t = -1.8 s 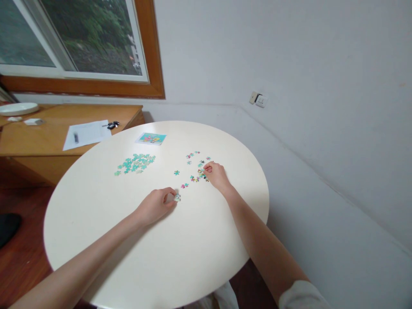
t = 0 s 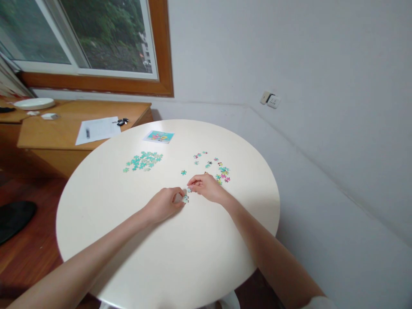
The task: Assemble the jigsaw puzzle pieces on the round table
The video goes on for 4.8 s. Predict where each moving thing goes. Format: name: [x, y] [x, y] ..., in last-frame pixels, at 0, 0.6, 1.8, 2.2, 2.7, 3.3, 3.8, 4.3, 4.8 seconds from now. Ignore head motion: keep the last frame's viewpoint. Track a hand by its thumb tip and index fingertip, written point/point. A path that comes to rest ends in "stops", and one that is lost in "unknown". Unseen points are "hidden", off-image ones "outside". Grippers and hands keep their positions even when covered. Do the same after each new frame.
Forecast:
teal and white patterned puzzle piece: [189, 190] [189, 192] [182, 192] [172, 192] [175, 194] [176, 195] stops
left hand: [183, 203]/[185, 200] [181, 202]/[183, 200] [181, 202]/[182, 198] [173, 198]/[177, 194] [170, 196]/[177, 194] [173, 202]/[181, 204] [183, 213]/[191, 209] [176, 202]/[181, 201] [176, 194]/[180, 193]
right hand: [189, 188]/[187, 189] [190, 189]/[186, 192] [193, 183]/[189, 186] [192, 183]/[188, 183] [187, 186]/[186, 183] [188, 185]/[186, 182] [189, 184]/[188, 181] [191, 184]/[188, 181] [200, 175]/[197, 173]

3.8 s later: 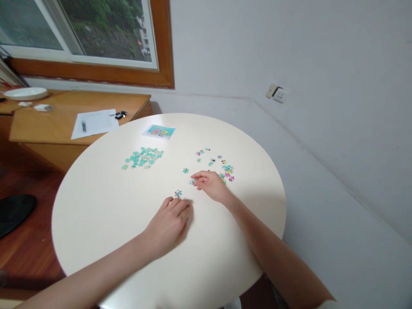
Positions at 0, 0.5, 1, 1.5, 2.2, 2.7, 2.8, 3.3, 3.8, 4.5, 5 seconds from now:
pale green puzzle piece: [199, 160] [199, 160] [199, 160] [199, 160] [199, 160] [199, 158] [200, 159] [200, 157] [177, 184] [174, 195] [173, 196]
left hand: [186, 214]/[194, 210] [178, 202]/[183, 200] [178, 193]/[182, 192] [183, 184]/[188, 184] [201, 163]/[196, 158] [198, 161]/[198, 159] [198, 161]/[199, 160] [195, 161]/[198, 159] [179, 183]/[176, 186] [177, 195]/[173, 198] [174, 193]/[172, 195]
right hand: [191, 183]/[190, 180] [193, 183]/[190, 180] [203, 174]/[199, 171] [212, 168]/[208, 166] [213, 166]/[210, 164] [214, 166]/[210, 164] [213, 166]/[210, 164] [212, 168]/[209, 166] [207, 170]/[204, 168] [192, 179]/[191, 177] [184, 182]/[179, 182]

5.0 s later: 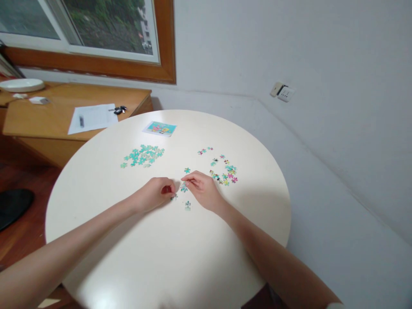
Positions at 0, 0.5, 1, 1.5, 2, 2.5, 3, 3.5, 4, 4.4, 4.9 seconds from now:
teal and white patterned puzzle piece: [183, 188] [184, 189] [179, 194] [176, 197] [176, 197] [177, 194] [179, 191] [178, 190] [178, 191] [176, 192] hidden
pale green puzzle piece: [174, 197] [173, 197] [174, 197] hidden hidden hidden [179, 183] [176, 185] stops
left hand: [174, 194]/[172, 196] [172, 199]/[171, 200] [172, 198]/[172, 201] [173, 199]/[172, 202] [172, 199]/[175, 201] [175, 219]/[182, 200] [177, 212]/[183, 197] stops
right hand: [185, 183]/[181, 183] [187, 185]/[181, 186] [183, 190]/[175, 193] [190, 184]/[183, 185] [188, 183]/[183, 181] [184, 180]/[178, 178] [180, 180]/[174, 179] [178, 182]/[170, 183] [176, 184]/[169, 186] [177, 185]/[170, 186] [177, 184]/[172, 182]

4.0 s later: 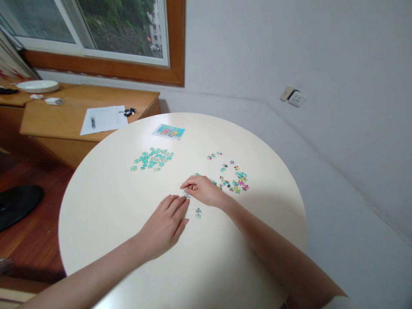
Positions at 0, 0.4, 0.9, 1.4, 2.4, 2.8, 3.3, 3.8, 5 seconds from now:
left hand: [187, 219]/[192, 204] [186, 218]/[192, 204] [186, 219]/[192, 203] [187, 207]/[191, 202] [181, 192]/[186, 192] [184, 197]/[191, 193] stops
right hand: [186, 190]/[179, 191] [186, 190]/[180, 191] [187, 190]/[182, 187] [208, 181]/[203, 181] [207, 194]/[206, 192] [207, 197]/[205, 193] [208, 196]/[205, 193] [208, 194]/[204, 193] [199, 211]/[199, 207]

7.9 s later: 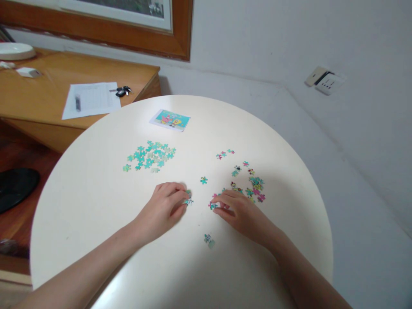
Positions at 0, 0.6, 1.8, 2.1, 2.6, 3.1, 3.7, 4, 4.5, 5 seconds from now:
left hand: [182, 202]/[190, 201] [185, 205]/[194, 193] [185, 204]/[191, 191] [185, 204]/[191, 191] [185, 203]/[191, 191] [183, 205]/[190, 192] [183, 205]/[188, 193] [183, 205]/[189, 194] [184, 201]/[190, 189] [190, 204]/[193, 196]
right hand: [216, 207]/[212, 206] [214, 213]/[209, 208] [214, 214]/[214, 213] [215, 213]/[215, 213] [214, 215]/[214, 214] [214, 214]/[214, 214] [214, 214]/[213, 214] [213, 212]/[211, 211] stops

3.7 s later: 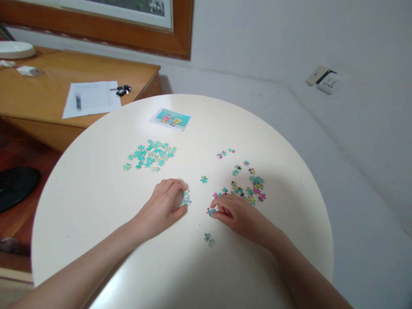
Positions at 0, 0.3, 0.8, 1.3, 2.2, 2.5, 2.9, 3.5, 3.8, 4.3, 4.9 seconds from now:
teal and white patterned puzzle piece: [187, 201] [188, 201] [189, 197] [189, 198] [200, 210] stops
pink and teal puzzle piece: [211, 211] [211, 209] [210, 208] [210, 209] [205, 211] [203, 208] stops
left hand: [183, 204]/[188, 192] [183, 204]/[189, 193] [184, 200]/[190, 188] [190, 203]/[193, 195] [202, 212]/[202, 217] [198, 209]/[198, 215] [198, 206]/[197, 211] stops
right hand: [214, 213]/[213, 213] [214, 211]/[211, 210] [212, 211]/[210, 209] [212, 209]/[210, 210] [207, 214]/[206, 216] [205, 209]/[203, 210] [207, 206]/[205, 211] [207, 206]/[210, 212] [207, 207]/[207, 211] stops

